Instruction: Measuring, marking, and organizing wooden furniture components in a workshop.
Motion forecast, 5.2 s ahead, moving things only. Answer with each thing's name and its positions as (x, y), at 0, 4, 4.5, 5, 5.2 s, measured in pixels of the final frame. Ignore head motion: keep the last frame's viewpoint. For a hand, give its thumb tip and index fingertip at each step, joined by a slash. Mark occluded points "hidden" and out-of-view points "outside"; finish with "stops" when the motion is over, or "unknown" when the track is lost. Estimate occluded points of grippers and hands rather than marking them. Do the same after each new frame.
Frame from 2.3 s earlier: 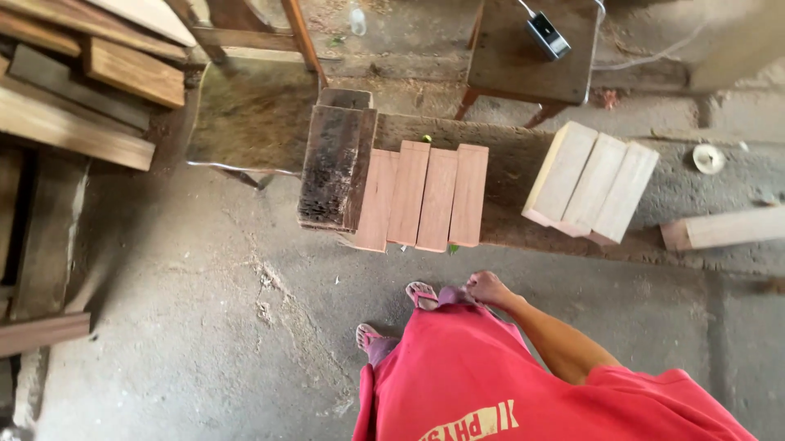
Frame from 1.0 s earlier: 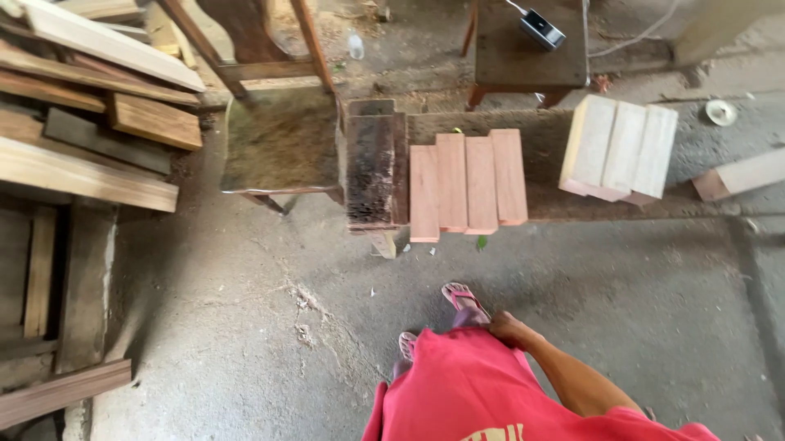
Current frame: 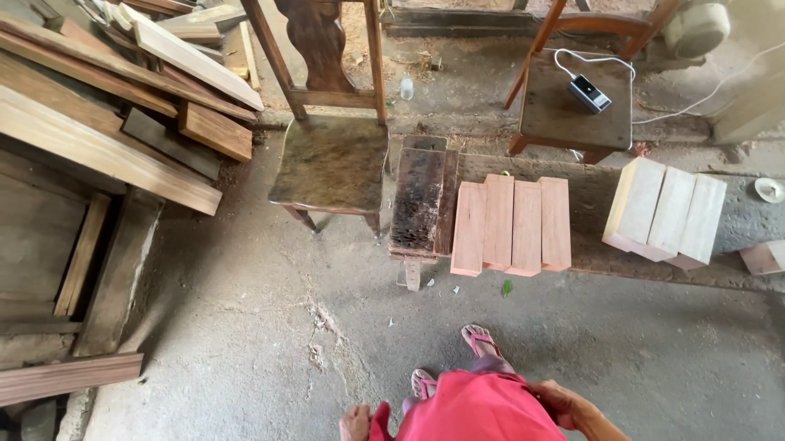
left hand: (360, 391)/(364, 395) (224, 282)/(230, 288) (224, 274)/(229, 283) (180, 284)/(184, 293) (178, 274)/(180, 285)

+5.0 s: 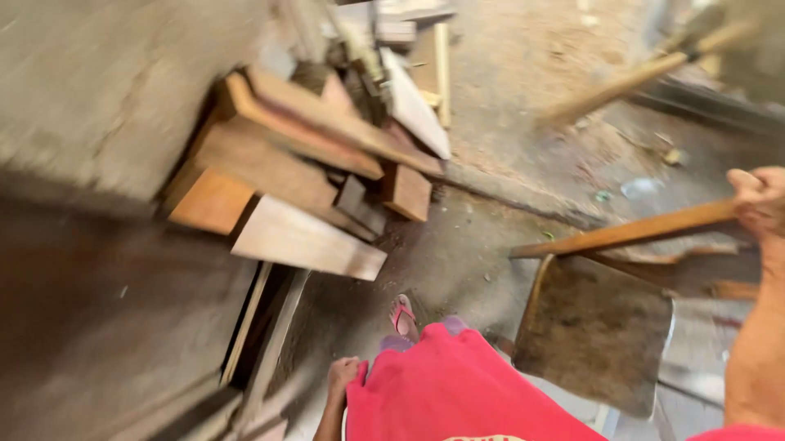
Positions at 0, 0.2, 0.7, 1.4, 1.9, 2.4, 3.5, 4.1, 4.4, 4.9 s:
left hand: (358, 356)/(357, 362) (354, 341)/(350, 349) (382, 269)/(372, 278) (467, 151)/(455, 157) (445, 51)/(436, 57) outside outside outside outside outside
right hand: (739, 189)/(743, 208) (741, 221)/(746, 232) (738, 250)/(729, 250) (756, 252)/(747, 252) (662, 81)/(657, 91) outside/(637, 3) outside/(750, 2) outside/(778, 16) outside outside

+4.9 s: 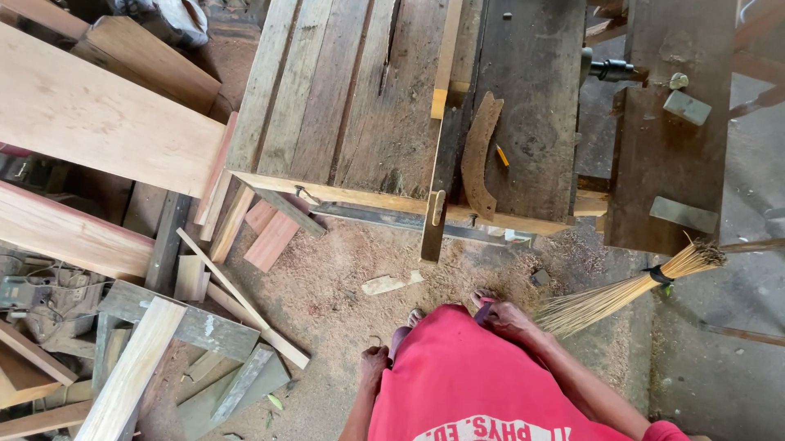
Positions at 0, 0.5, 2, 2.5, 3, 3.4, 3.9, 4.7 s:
left hand: (387, 352)/(390, 354) (385, 345)/(388, 350) (395, 334)/(394, 338) (391, 320)/(395, 331) (390, 307)/(394, 314) (391, 297)/(393, 304) (389, 288)/(392, 294) (400, 256)/(403, 265)
right hand: (486, 318)/(489, 326) (485, 328)/(491, 336) (496, 292)/(505, 298) (493, 281)/(504, 288) (488, 274)/(502, 282) (491, 263)/(500, 272) (488, 252)/(491, 260) (475, 195)/(477, 205)

